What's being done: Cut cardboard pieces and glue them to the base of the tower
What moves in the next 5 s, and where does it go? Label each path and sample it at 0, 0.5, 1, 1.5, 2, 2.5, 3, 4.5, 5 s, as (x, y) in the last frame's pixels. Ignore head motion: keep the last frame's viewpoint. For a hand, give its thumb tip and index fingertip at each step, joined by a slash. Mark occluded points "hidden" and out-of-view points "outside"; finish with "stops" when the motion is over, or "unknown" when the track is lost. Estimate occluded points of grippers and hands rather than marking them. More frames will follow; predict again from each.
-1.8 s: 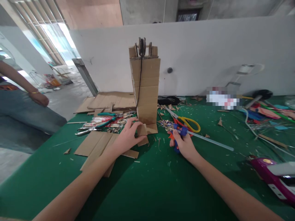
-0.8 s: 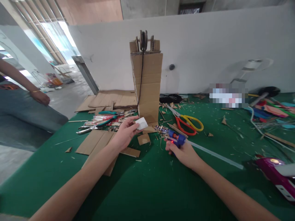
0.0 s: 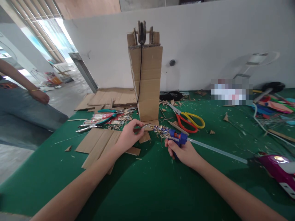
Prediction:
left hand: (143, 130)/(144, 127) (145, 131)/(150, 127) (146, 130)/(150, 127) (145, 130)/(150, 126) (145, 129)/(149, 126) (145, 129)/(149, 126) (144, 129)/(148, 126) stops

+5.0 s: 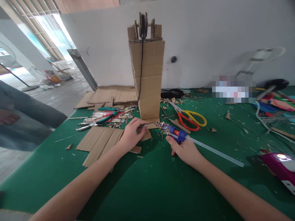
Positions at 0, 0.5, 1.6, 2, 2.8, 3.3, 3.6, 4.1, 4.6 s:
right hand: (166, 137)/(170, 146) (163, 142)/(165, 146) (164, 138)/(169, 146) (165, 138)/(170, 147) (164, 139)/(168, 146) (169, 138)/(171, 145) (170, 139)/(171, 145) (167, 139)/(171, 143) (166, 140)/(170, 145)

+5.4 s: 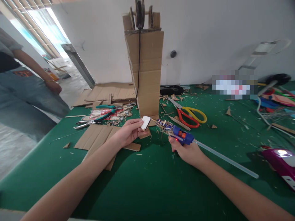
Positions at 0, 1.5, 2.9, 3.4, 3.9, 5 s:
blue hot glue gun: (181, 134) (175, 139) (175, 139) (173, 141) (177, 137) (179, 138)
left hand: (144, 122)/(145, 123) (143, 122)/(145, 122) (144, 122)/(144, 123) (143, 121)/(143, 123) (144, 122)/(144, 124) (142, 119)/(141, 118)
right hand: (166, 138)/(170, 143) (162, 145)/(166, 147) (163, 146)/(169, 148) (162, 149)/(170, 150) (164, 143)/(168, 145) (165, 143)/(168, 144)

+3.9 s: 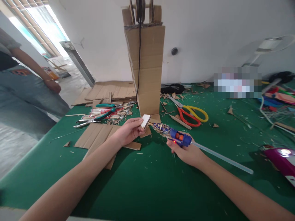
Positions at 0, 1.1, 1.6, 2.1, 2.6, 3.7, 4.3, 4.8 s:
blue hot glue gun: (178, 136) (180, 137) (191, 123) (189, 122) (184, 126) (186, 118) (191, 117) (194, 118)
small cardboard square with one white side: (145, 121) (144, 119) (141, 119) (141, 119) (141, 120) (140, 116) stops
left hand: (145, 120)/(144, 123) (142, 118)/(141, 116) (143, 121)/(143, 117) (143, 125)/(146, 116) (143, 124)/(147, 115) (142, 123)/(139, 111) (141, 123)/(131, 96) (146, 105)/(140, 86)
right hand: (164, 142)/(169, 144) (166, 142)/(169, 143) (177, 125)/(180, 131) (177, 125)/(181, 129) (174, 128)/(174, 128) (187, 122)/(192, 116) (197, 119)/(197, 109) (166, 128)/(172, 125)

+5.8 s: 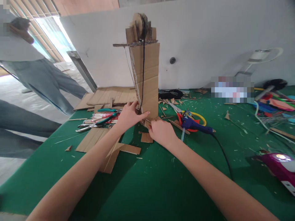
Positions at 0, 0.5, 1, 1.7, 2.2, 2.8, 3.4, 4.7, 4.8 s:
small cardboard square with one white side: (147, 123) (148, 124) (149, 123) (148, 123) (148, 123) (149, 123) (149, 123) (154, 123) (154, 123)
left hand: (149, 113)/(140, 107) (149, 114)/(140, 106) (142, 117)/(139, 108) (144, 121)/(138, 108) (144, 121)/(138, 108) (144, 120)/(138, 107) (140, 120)/(137, 103) (147, 117)/(140, 109) (147, 117)/(141, 109)
right hand: (151, 126)/(153, 126) (151, 125)/(152, 125) (152, 124)/(153, 124) (151, 124)/(152, 124) (151, 124)/(151, 123) (151, 125)/(153, 125) (163, 122)/(165, 118) (165, 130)/(163, 125) (163, 131)/(161, 124)

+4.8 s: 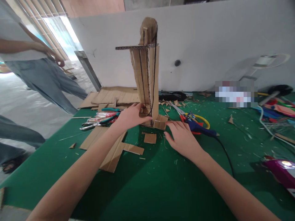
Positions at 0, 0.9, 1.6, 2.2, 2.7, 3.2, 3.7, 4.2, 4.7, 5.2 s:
left hand: (152, 118)/(145, 109) (152, 118)/(144, 110) (142, 118)/(139, 107) (150, 121)/(149, 121) (151, 121)/(151, 120) (152, 121)/(151, 121) (151, 122)/(151, 121) (152, 122)/(151, 123) (150, 121)/(150, 121) (151, 123)/(150, 123)
right hand: (167, 132)/(165, 126) (168, 113)/(165, 117) (158, 117)/(156, 118) (157, 119)/(154, 121) (157, 120)/(154, 118) (156, 124)/(154, 122) stops

